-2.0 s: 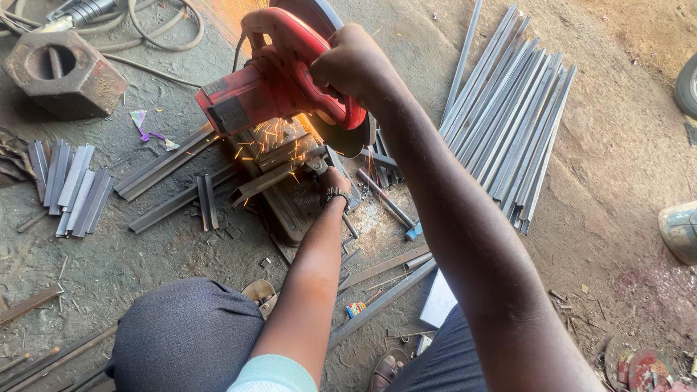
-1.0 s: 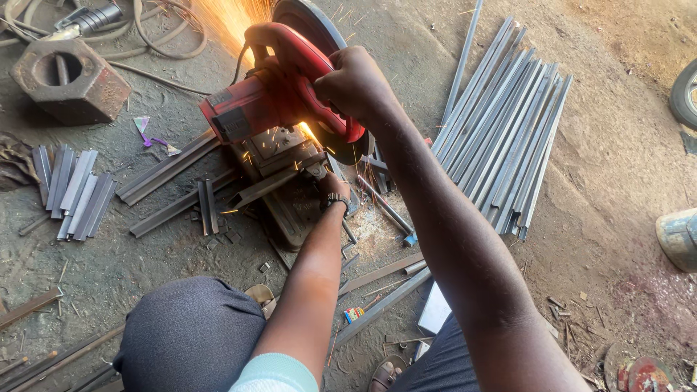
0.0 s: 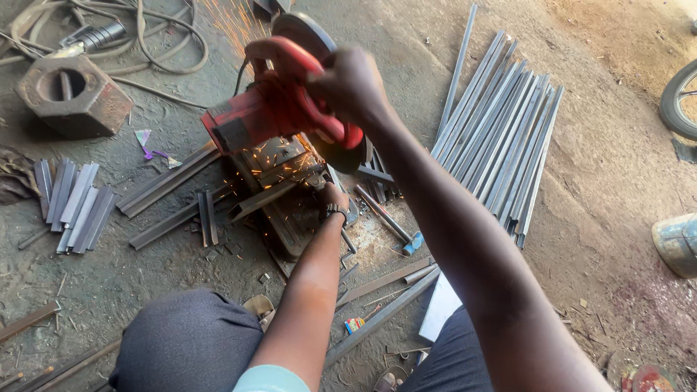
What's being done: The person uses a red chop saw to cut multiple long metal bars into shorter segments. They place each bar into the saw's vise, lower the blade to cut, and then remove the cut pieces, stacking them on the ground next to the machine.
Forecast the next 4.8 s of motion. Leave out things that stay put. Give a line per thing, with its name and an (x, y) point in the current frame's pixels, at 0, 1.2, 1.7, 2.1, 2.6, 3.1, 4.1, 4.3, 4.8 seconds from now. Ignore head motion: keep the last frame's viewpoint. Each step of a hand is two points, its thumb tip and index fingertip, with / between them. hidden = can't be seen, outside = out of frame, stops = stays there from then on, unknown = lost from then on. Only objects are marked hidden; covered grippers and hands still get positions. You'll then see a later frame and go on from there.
red chop saw: (285, 111) (277, 92) (277, 92) (277, 92) (277, 92) (275, 97) (277, 111) stops
short steel angle bar: (334, 179) (353, 180) (403, 222) (392, 206) (338, 176) stops
left hand: (339, 193)/(334, 190) (355, 193)/(350, 189) (390, 224)/(399, 218) (402, 224)/(391, 222) (348, 184)/(340, 186) (346, 187)/(336, 186) (352, 193)/(339, 191) stops
right hand: (310, 74)/(316, 78) (402, 256)/(421, 235) (400, 240)/(396, 230) (386, 235)/(390, 230) (390, 151)/(420, 101) (260, 66)/(264, 64) (317, 93)/(319, 92) (322, 106)/(324, 105) (321, 110)/(322, 104)

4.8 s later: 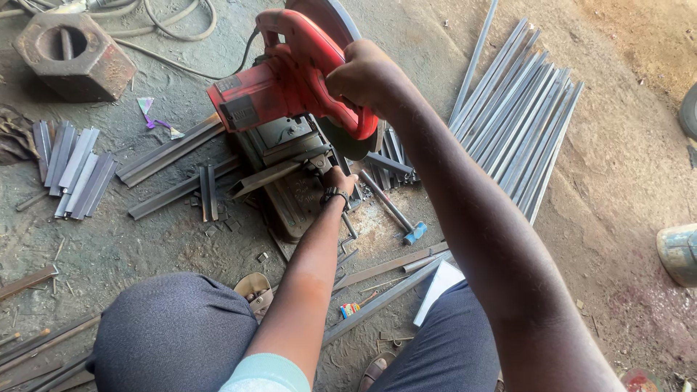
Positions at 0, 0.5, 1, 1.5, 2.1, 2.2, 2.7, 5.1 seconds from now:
red chop saw: (292, 91) (292, 92) (294, 96) (295, 95) (298, 95) (296, 95) (290, 67) hidden
short steel angle bar: (342, 162) (341, 162) (342, 165) (342, 165) (342, 165) (341, 163) (352, 162) (360, 154)
right hand: (340, 90)/(340, 83) (341, 91)/(337, 85) (338, 91)/(332, 84) (339, 93)/(332, 85) (340, 92)/(338, 89) (333, 77)/(336, 80) (387, 57)/(415, 25) (354, 172)/(367, 154)

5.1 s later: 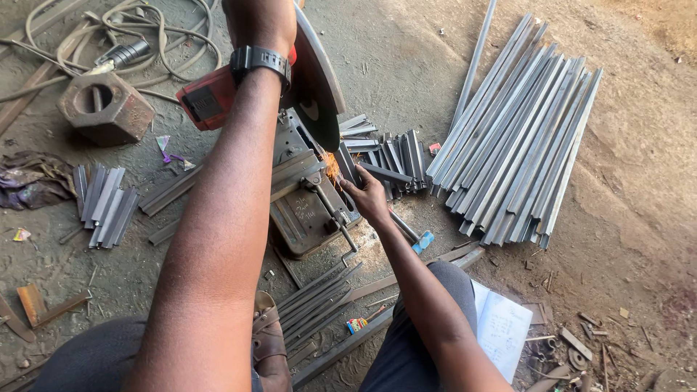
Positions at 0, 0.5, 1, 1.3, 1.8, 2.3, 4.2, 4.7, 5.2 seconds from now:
short steel angle bar: (347, 167) (348, 168) (349, 177) (357, 168) (348, 127) (347, 127) hidden hidden hidden
short steel angle bar: (387, 174) (387, 174) (387, 174) (387, 174) (387, 174) (387, 174) (387, 174) (370, 168) (385, 143)
right hand: (342, 184)/(356, 165) (346, 183)/(354, 165) (349, 193)/(349, 181) (365, 173)/(359, 167) (348, 130)/(359, 132) (344, 132)/(358, 138) (286, 210)/(284, 210) (384, 176)/(386, 170) (396, 152)/(392, 144)

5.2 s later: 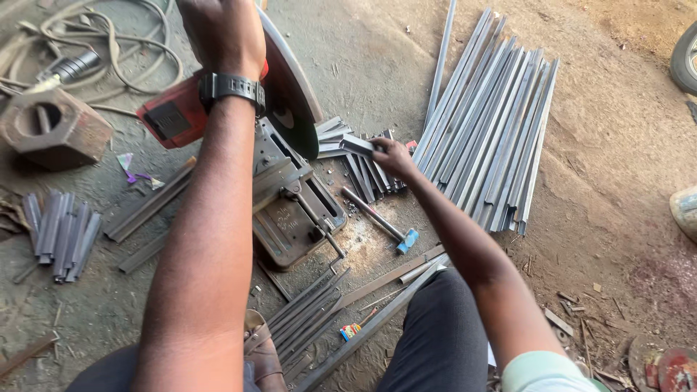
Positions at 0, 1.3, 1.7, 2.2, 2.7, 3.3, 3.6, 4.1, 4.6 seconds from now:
short steel angle bar: (362, 146) (361, 131) (365, 136) (360, 125) (375, 157) (359, 224) (352, 223) (328, 195) (320, 180)
left hand: outside outside outside outside outside/(229, 6) (355, 227)/(355, 230) (349, 206)/(351, 214) (334, 189)/(321, 189) (328, 180)/(326, 183)
right hand: (374, 154)/(369, 146) (366, 146)/(369, 143) (368, 134)/(369, 129) (359, 124)/(368, 116) (386, 152)/(377, 152) (366, 214)/(363, 215) (353, 221)/(355, 215) (386, 219)/(403, 191) (311, 92)/(321, 35)

